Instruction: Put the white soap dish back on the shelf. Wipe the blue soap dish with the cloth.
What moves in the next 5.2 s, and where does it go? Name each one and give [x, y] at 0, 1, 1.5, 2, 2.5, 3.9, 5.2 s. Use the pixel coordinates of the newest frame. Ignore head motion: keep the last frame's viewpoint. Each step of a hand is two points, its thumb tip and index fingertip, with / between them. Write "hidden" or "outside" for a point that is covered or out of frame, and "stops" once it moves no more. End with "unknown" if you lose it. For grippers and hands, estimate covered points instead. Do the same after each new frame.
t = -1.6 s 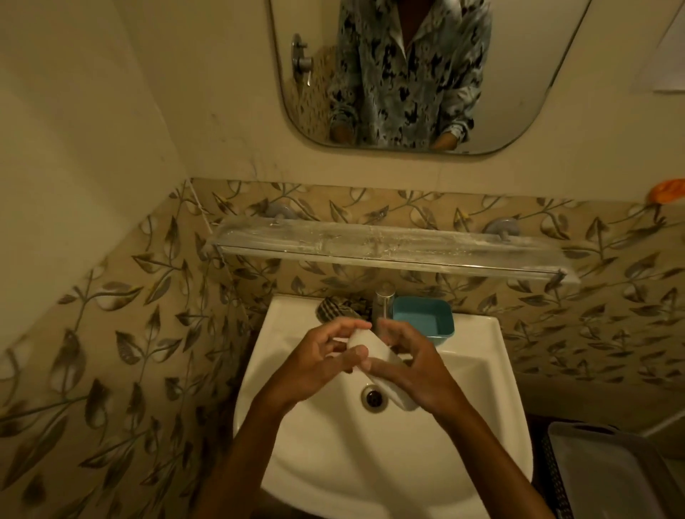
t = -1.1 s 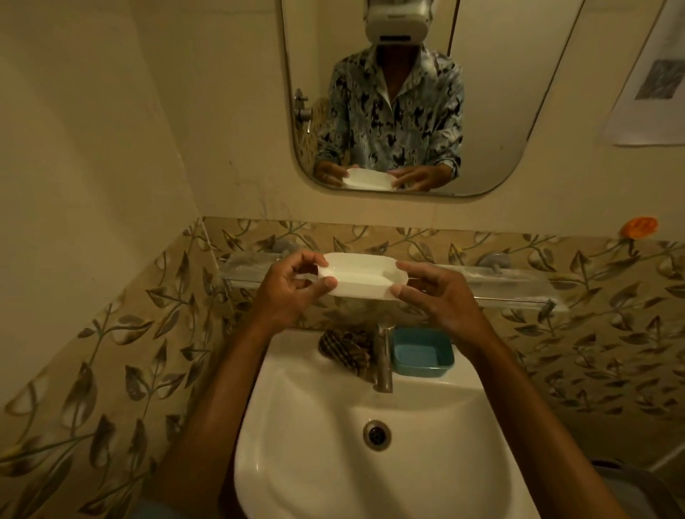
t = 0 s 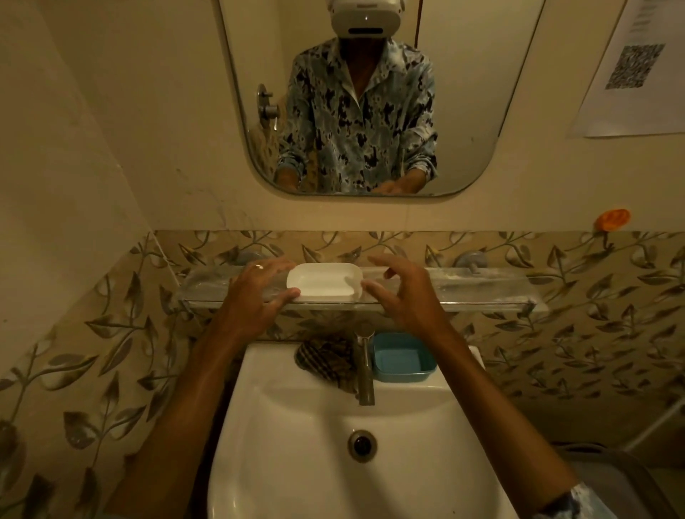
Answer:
blue soap dish: [402, 356] [402, 356] [415, 379] [431, 448] [451, 424] [445, 431] [425, 437]
checked cloth: [326, 361] [329, 366] [313, 421] [402, 386] [477, 457] [465, 476] [369, 443]
left hand: [296, 288]/[293, 265] [331, 377]/[318, 359] [311, 410]/[307, 414] [398, 382]/[391, 355] [470, 475]/[475, 438] [435, 500]/[462, 457] [355, 412]/[358, 388]
right hand: [364, 279]/[368, 255] [422, 395]/[422, 368] [426, 386]/[427, 385] [453, 446]/[437, 450] [474, 460]/[457, 433] [456, 469]/[437, 442] [470, 404]/[449, 425]

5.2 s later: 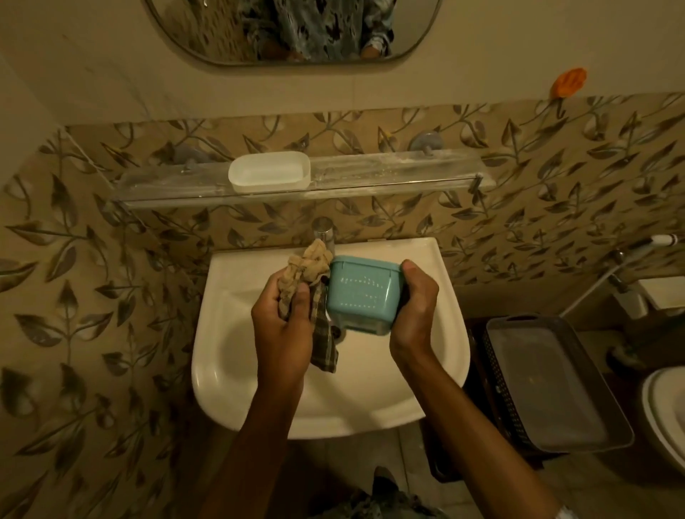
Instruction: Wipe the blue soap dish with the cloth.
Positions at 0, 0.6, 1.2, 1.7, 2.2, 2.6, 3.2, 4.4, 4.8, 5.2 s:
blue soap dish: [365, 294] [378, 238] [361, 216] [363, 211] [365, 222] [403, 232] [374, 241] [352, 242] [352, 251] [407, 253]
checked cloth: [311, 301] [353, 212] [425, 227] [419, 228] [418, 242] [314, 280] [300, 263] [417, 257] [432, 265] [270, 251]
left hand: [301, 282]/[304, 261] [360, 220]/[352, 186] [417, 251]/[427, 215] [402, 246]/[411, 206] [405, 257]/[413, 219] [301, 256]/[303, 246] [294, 247]/[301, 214] [404, 268]/[413, 231] [427, 281]/[429, 244] [268, 229]/[261, 200]
right hand: [405, 262]/[389, 284] [407, 196]/[393, 225] [386, 234]/[385, 204] [408, 229]/[408, 231] [422, 228]/[414, 237] [491, 205]/[422, 200] [437, 215]/[403, 222] [425, 225]/[398, 235] [388, 243]/[385, 243] [470, 230]/[442, 240]

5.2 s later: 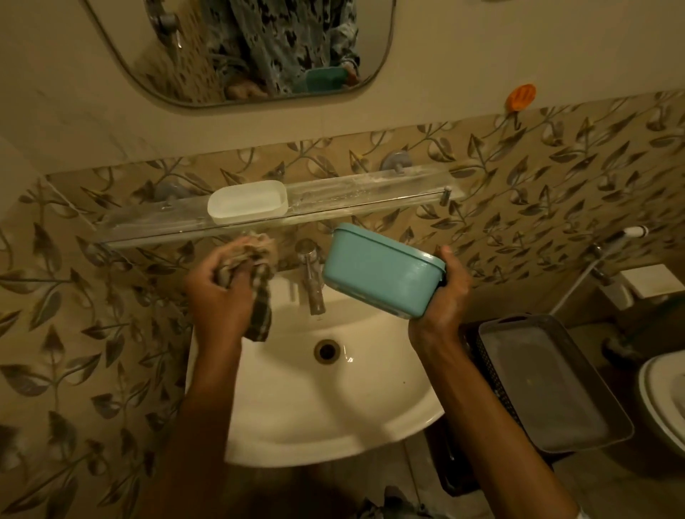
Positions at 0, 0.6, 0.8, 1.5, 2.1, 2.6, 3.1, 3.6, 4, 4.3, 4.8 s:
blue soap dish: [383, 271] [359, 268] [369, 268] [383, 266] [380, 277] [378, 285] [382, 286] [387, 295] [376, 299] [369, 284] [380, 293]
checked cloth: [250, 280] [320, 333] [315, 315] [305, 304] [317, 282] [328, 263] [332, 263] [347, 270] [264, 308] [255, 281] [377, 245]
left hand: [248, 259]/[238, 232] [312, 295]/[316, 282] [307, 287]/[310, 269] [298, 282]/[296, 257] unknown
right hand: [438, 244]/[416, 254] [410, 251]/[394, 262] [404, 264]/[387, 263] [426, 236]/[401, 255] unknown

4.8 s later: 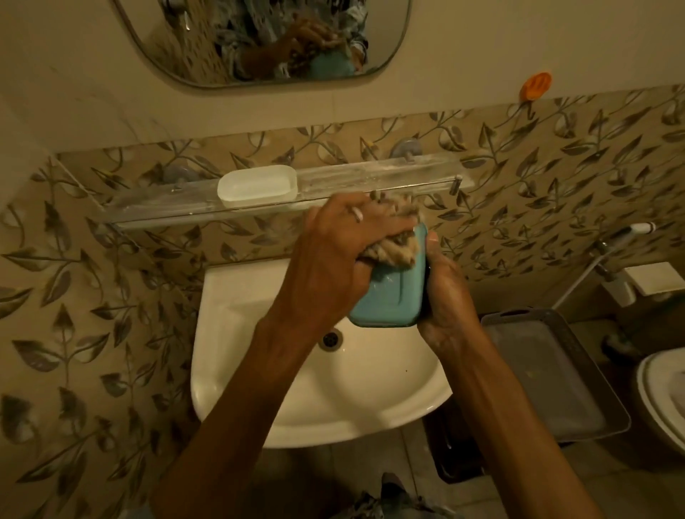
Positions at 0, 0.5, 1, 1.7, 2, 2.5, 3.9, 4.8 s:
blue soap dish: [389, 278] [386, 268] [389, 244] [380, 244] [391, 274] [355, 248] [382, 291] [393, 288]
checked cloth: [390, 228] [395, 302] [390, 305] [402, 290] [388, 226] [420, 256] [377, 292] [389, 339]
left hand: [375, 249]/[404, 215] [375, 313]/[404, 285] [378, 320]/[395, 292] [392, 301]/[408, 271] [359, 248]/[382, 202] [415, 274]/[427, 226] [356, 312]/[373, 274] [377, 362]/[387, 314]
right hand: [427, 233]/[391, 241] [429, 244]/[390, 255] [434, 217]/[395, 229] [425, 222]/[382, 246] [427, 234]/[392, 242] [402, 261]/[386, 261] [427, 259]/[390, 263] [441, 263]/[408, 266]

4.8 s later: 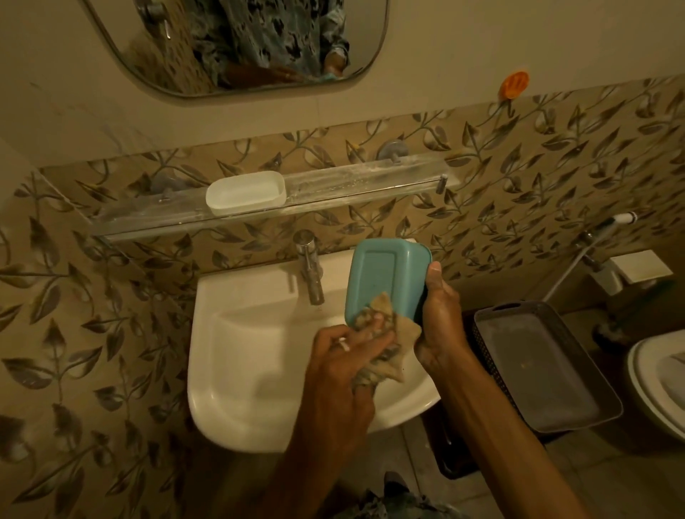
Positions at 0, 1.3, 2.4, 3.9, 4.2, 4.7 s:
blue soap dish: [386, 288] [398, 292] [380, 343] [389, 347] [385, 338] [388, 322]
checked cloth: [383, 339] [363, 372] [331, 392] [395, 335] [362, 306] [395, 338]
left hand: [373, 362]/[380, 314] [362, 379]/[386, 369] [346, 321]/[354, 329] [387, 376]/[396, 349] [370, 334]/[370, 311] [408, 352]/[415, 323]
right hand: [432, 262]/[400, 266] [422, 262]/[405, 268] [400, 299]/[366, 322] [406, 313]/[366, 324] [396, 307]/[365, 320] [409, 301]/[376, 311]

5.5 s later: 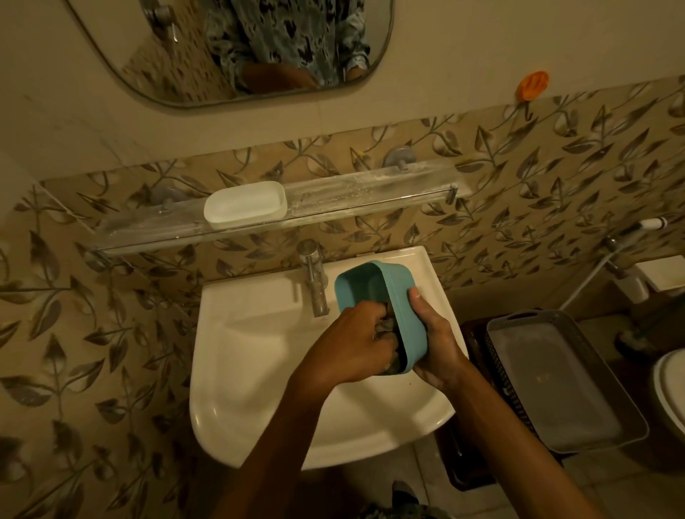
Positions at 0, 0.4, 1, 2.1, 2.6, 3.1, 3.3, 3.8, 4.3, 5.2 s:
blue soap dish: [382, 314] [375, 313] [379, 313] [382, 338] [381, 336] [390, 338] [392, 335] [380, 353] stops
checked cloth: [386, 332] [362, 315] [377, 336] [364, 350] [382, 370] [378, 387] [375, 372] [379, 408] [391, 397] [392, 396]
left hand: [397, 332]/[410, 314] [376, 339]/[379, 317] [375, 370]/[403, 339] [383, 301]/[392, 297] [358, 378]/[394, 352] [395, 407]/[396, 349] [393, 383]/[390, 340] [397, 419]/[405, 364] [380, 430]/[401, 380] [376, 430]/[397, 391]
right hand: [409, 293]/[377, 299] [394, 291]/[371, 287] [397, 294]/[376, 284] [400, 319]/[375, 300] [404, 310]/[374, 317] [416, 317]/[384, 307] [418, 314]/[391, 302] [390, 328]/[376, 306] [398, 328]/[372, 322] [442, 318]/[377, 318]

